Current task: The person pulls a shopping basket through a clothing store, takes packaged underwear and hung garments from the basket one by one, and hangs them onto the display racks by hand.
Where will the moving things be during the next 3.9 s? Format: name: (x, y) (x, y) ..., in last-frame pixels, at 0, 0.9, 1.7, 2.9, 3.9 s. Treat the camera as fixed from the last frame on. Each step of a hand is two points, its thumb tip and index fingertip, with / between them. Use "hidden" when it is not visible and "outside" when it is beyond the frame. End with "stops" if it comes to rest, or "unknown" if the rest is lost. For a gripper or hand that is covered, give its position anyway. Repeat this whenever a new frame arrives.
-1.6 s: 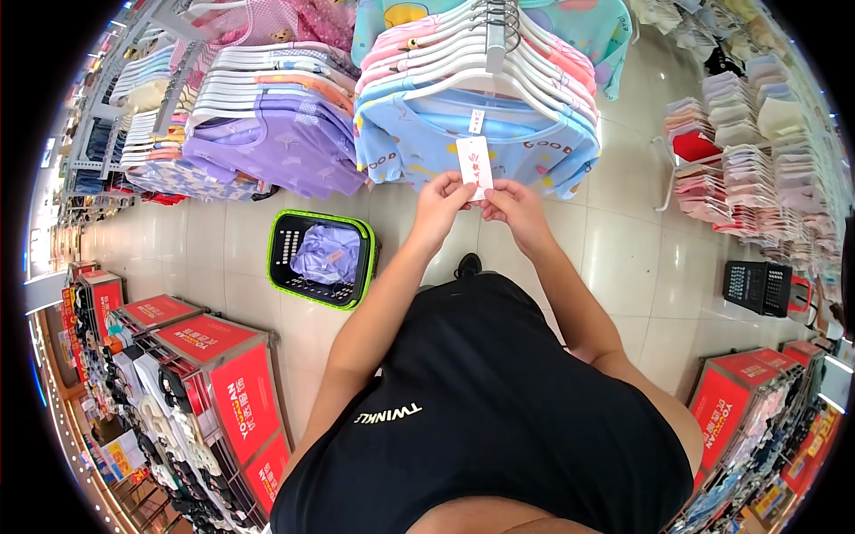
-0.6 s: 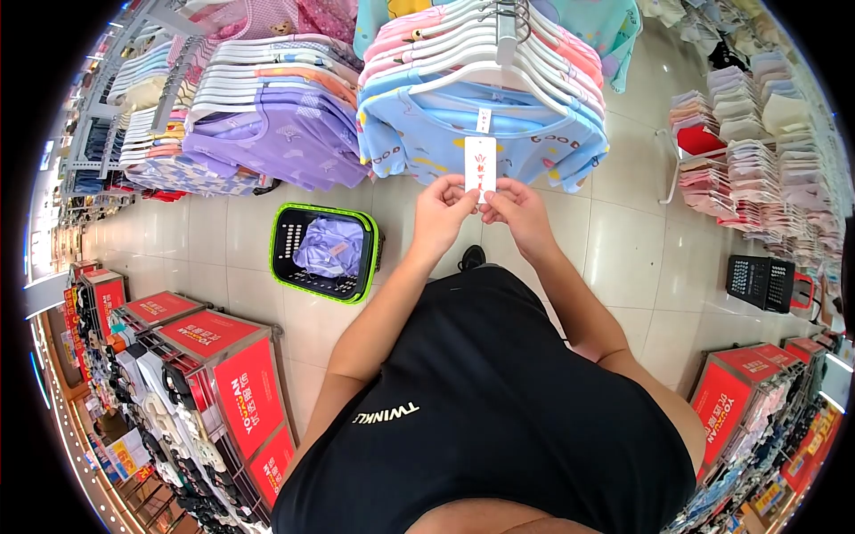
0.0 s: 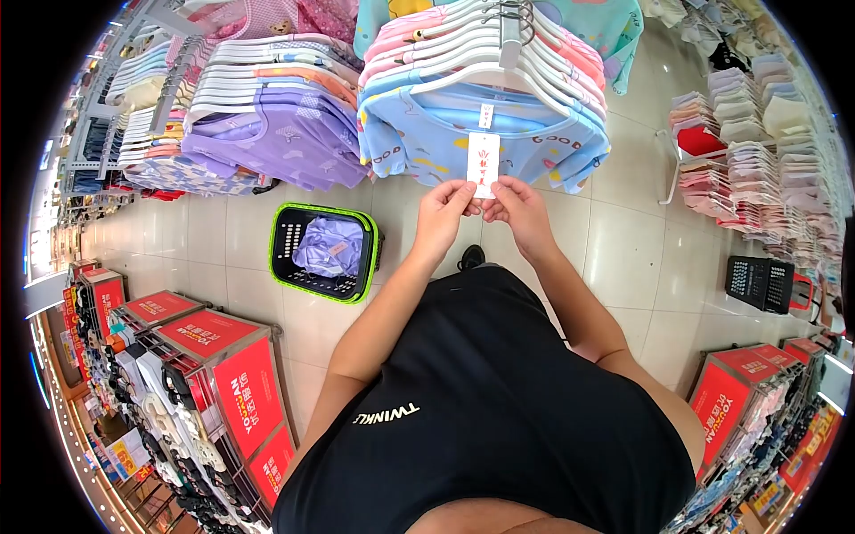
pink and white paper hang tag: (482, 164) (484, 163) (482, 166) (486, 137) (486, 137)
left hand: (471, 186)/(478, 189) (475, 186)/(483, 191) (474, 188)/(479, 192) (371, 341)/(372, 342) (318, 312)/(321, 312)
right hand: (496, 188)/(488, 185) (497, 183)/(484, 187) (493, 188)/(483, 186) (500, 273)/(501, 275) (374, 237)/(377, 238)

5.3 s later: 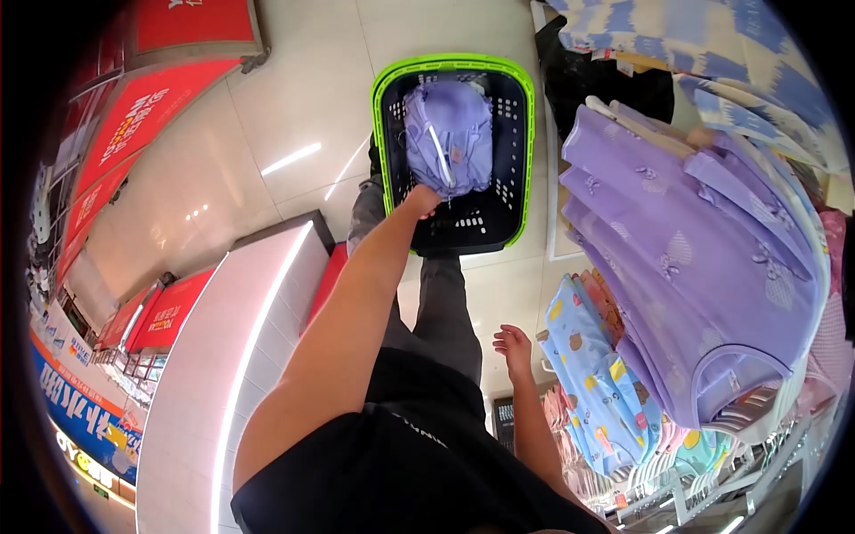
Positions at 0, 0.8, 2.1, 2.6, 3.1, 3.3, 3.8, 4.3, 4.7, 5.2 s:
purple printed shirt on white hanger: (448, 138) (459, 166) (610, 494) (607, 509) (611, 482) (620, 479) (634, 461) (703, 465) (587, 497) (608, 461)
left hand: (441, 198)/(437, 202) (496, 223)/(501, 223) unknown
right hand: (504, 333)/(500, 327) (518, 321)/(529, 307) outside outside outside outside outside outside unknown

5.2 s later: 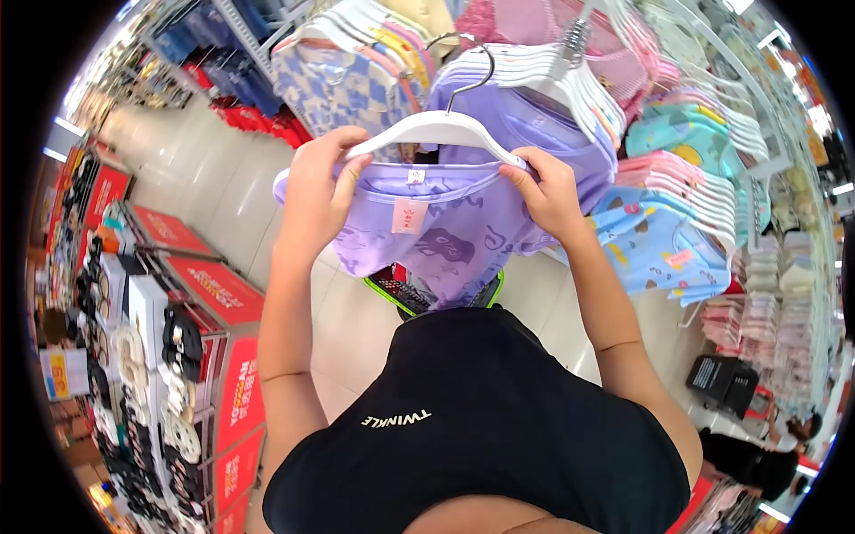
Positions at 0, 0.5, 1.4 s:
purple printed shirt on white hanger: (430, 214) (514, 193) (521, 187)
left hand: (365, 160)/(357, 137) (451, 136)/(439, 126) (477, 112)/(463, 102)
right hand: (504, 171)/(511, 160) (593, 182)/(596, 182) (594, 160)/(597, 162)

